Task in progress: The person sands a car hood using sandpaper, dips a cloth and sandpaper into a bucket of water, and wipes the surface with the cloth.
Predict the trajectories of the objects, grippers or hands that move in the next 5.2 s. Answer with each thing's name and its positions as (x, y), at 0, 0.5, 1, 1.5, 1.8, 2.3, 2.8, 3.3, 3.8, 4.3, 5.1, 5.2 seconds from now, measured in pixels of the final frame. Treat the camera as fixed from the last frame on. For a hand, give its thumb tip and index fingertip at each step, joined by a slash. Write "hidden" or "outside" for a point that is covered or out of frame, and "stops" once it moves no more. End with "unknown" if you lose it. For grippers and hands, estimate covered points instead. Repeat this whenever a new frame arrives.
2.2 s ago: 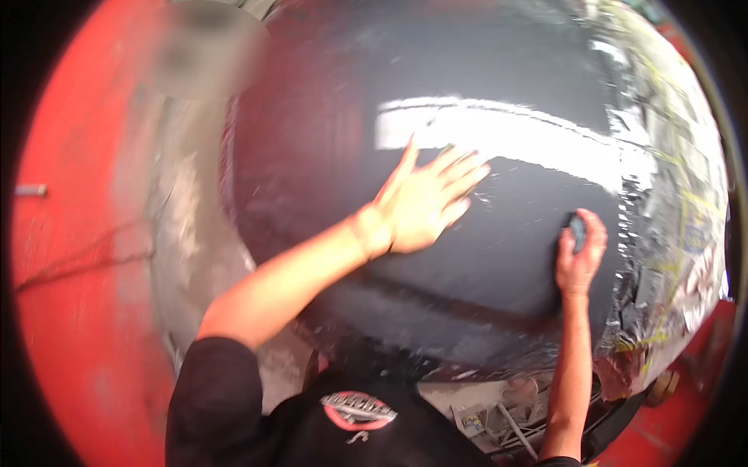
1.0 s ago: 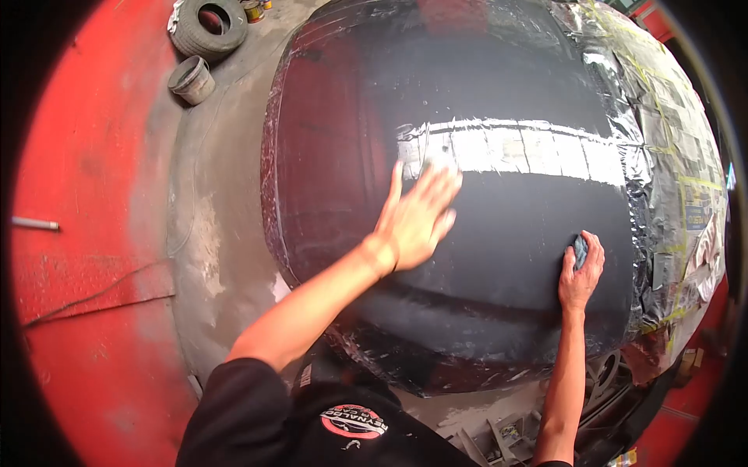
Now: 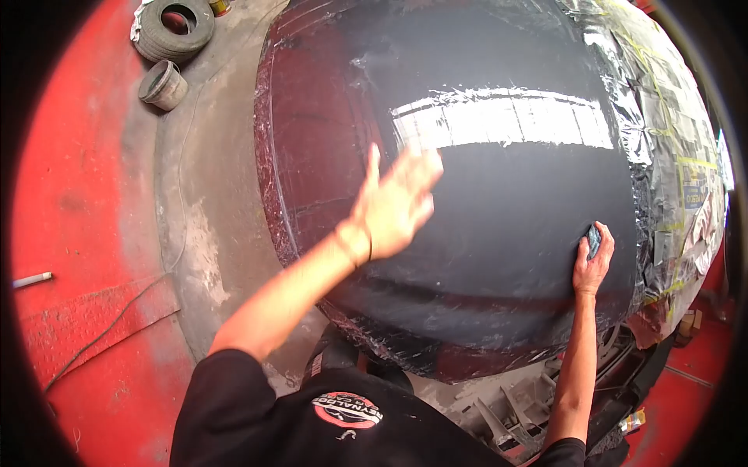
blue cloth: (593, 241) (593, 241) (593, 240) (594, 240) (594, 241) (593, 241) (594, 241) (594, 240) (596, 240) (596, 237) (484, 122) (492, 157)
gray-green sandpaper sheet: (453, 170) (445, 165) (496, 182) (497, 171) hidden hidden hidden hidden hidden (353, 96) (352, 121) (352, 124)
left hand: (427, 204)/(438, 163) (450, 209)/(461, 170) (496, 221)/(511, 189) (489, 204)/(511, 178) (494, 133)/(503, 104) (413, 144)/(417, 109) (372, 171)/(374, 133) (382, 151)/(382, 115) (355, 125)/(350, 94) (372, 132)/(372, 99) (374, 199)/(377, 161) (371, 154)/(368, 121)
right hand: (586, 239)/(598, 223) (587, 240)/(599, 224) (588, 239)/(600, 223) (587, 240)/(600, 223) (587, 240)/(601, 224) (587, 239)/(599, 223) (587, 239)/(600, 222) (587, 238)/(600, 223) (589, 239)/(600, 223) (589, 238)/(600, 222) (460, 122)/(476, 126) (474, 154)/(484, 153)

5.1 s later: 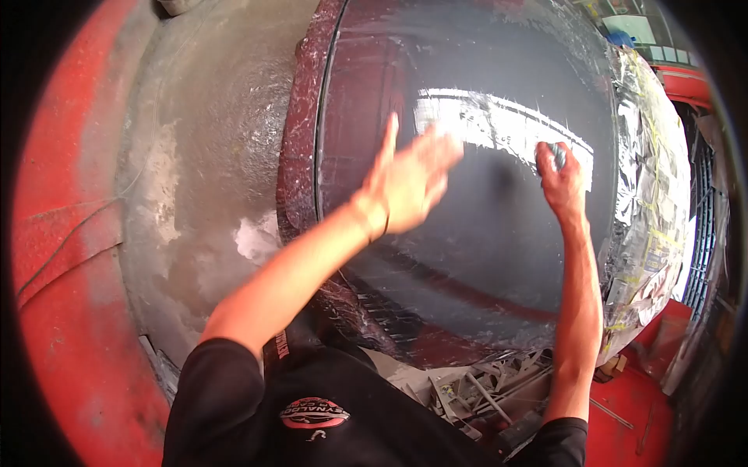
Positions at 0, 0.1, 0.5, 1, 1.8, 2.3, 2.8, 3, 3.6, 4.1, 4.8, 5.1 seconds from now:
blue cloth: (557, 156) (551, 186) (560, 226) stops
gray-green sandpaper sheet: (442, 95) (442, 99) hidden hidden (339, 190) hidden hidden hidden (417, 223) (352, 204) (425, 176) (462, 163)
left hand: (442, 180)/(458, 146) (450, 136)/(459, 104) (402, 115)/(406, 80) (364, 107)/(358, 76) (366, 222)/(351, 182) (375, 234)/(353, 205) (443, 270)/(426, 240) (454, 294)/(451, 265) (437, 241)/(427, 207) (388, 210)/(362, 180) (460, 279)/(466, 245) (472, 199)/(477, 165)
right hand: (542, 147)/(546, 154) (539, 177)/(543, 178) (552, 219)/(564, 211) stops

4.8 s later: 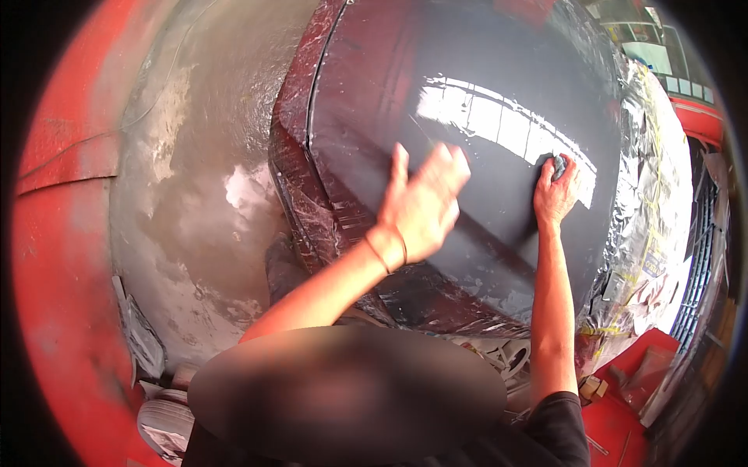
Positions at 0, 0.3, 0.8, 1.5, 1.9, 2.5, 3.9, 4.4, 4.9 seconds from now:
blue cloth: (557, 167) (558, 169) (558, 168) (557, 168) (563, 170) (560, 170) (455, 371) (452, 373) (451, 349)
gray-green sandpaper sheet: (418, 81) (455, 76) (462, 49) (497, 162) (507, 226) hidden (432, 350) (465, 366) (459, 345)
left hand: (448, 189)/(456, 152) (464, 110)/(471, 81) (470, 75)/(477, 47) (475, 162)/(498, 138) (492, 233)/(517, 218) (432, 38)/(445, 15) (432, 359)/(442, 330) (464, 364)/(462, 366) (458, 346)/(455, 347)
right hand: (550, 162)/(562, 157) (549, 163)/(562, 156) (549, 162)/(562, 155) (550, 162)/(563, 155) (557, 164)/(569, 159) (554, 165)/(567, 158) (459, 377)/(465, 358) (452, 387)/(457, 380) (430, 371)/(432, 367)

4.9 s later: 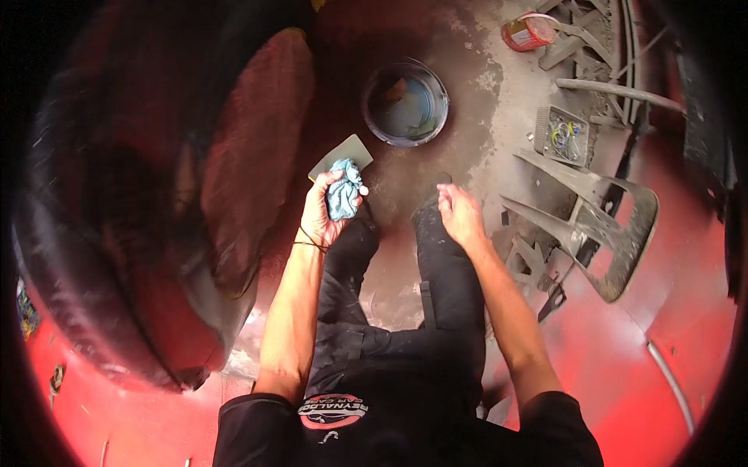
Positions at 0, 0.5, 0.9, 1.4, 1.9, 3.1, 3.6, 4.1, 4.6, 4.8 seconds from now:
blue cloth: (342, 190) (367, 110) (383, 107) (397, 108) (413, 110) hidden (42, 332) (62, 348) stops
gray-green sandpaper sheet: (342, 160) (369, 98) (387, 92) (419, 90) (452, 91) hidden hidden hidden hidden hidden
left hand: (338, 170)/(351, 168) (375, 110)/(363, 99) (386, 98)/(391, 96) (391, 99)/(380, 77) (413, 99)/(418, 106) unknown
right hand: (444, 198)/(442, 187) (423, 146)/(423, 132) (430, 134)/(428, 129) (404, 108)/(408, 103) (465, 94)/(455, 89) unknown

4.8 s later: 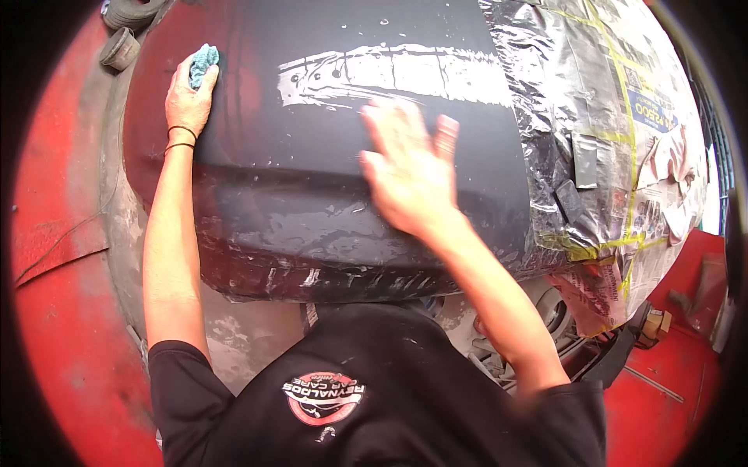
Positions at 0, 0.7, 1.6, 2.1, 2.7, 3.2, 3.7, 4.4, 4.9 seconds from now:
blue cloth: (203, 65) (205, 64) (202, 65) (194, 71) (172, 70) (171, 72) (172, 73) (176, 23) (177, 22)
left hand: (215, 65)/(198, 53) (215, 66)/(198, 53) (212, 67)/(198, 55) (203, 73)/(191, 58) (180, 68)/(168, 61) (180, 71)/(167, 62) (180, 71)/(166, 63) (180, 24)/(171, 19) (180, 23)/(171, 19)
right hand: (374, 159)/(382, 113) (449, 202)/(459, 160) (249, 192)/(243, 149) (490, 200)/(496, 159) outside outside outside outside outside

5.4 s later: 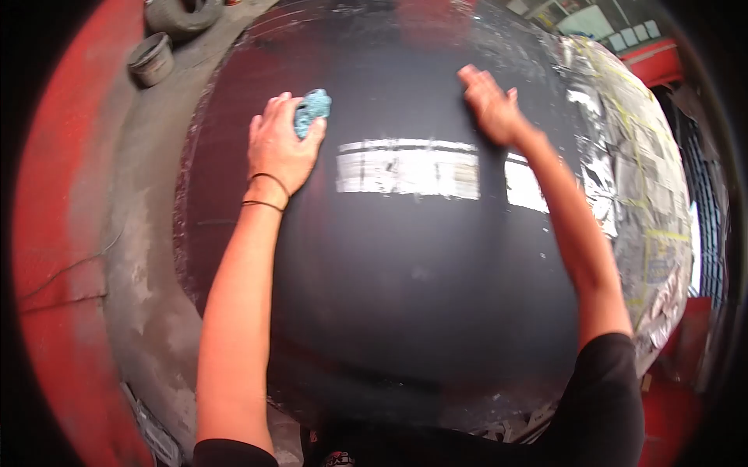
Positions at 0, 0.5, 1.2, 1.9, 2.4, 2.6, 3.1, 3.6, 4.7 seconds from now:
blue cloth: (311, 112) (308, 112) (301, 114) (300, 114) (287, 147) (285, 156) (287, 156) (290, 157) (286, 153)
left hand: (318, 121)/(297, 98) (316, 122)/(292, 94) (307, 119)/(289, 93) (312, 118)/(296, 97) (296, 154)/(282, 123) (292, 163)/(277, 132) (295, 165)/(276, 131) (299, 167)/(282, 138) (296, 162)/(273, 129)
right hand: (470, 95)/(463, 75) (521, 125)/(516, 105) (563, 263)/(565, 234) (576, 284)/(581, 258) (574, 285)/(581, 258) (561, 300)/(567, 271) (516, 295)/(507, 260) (467, 316)/(450, 280) (554, 294)/(566, 275)

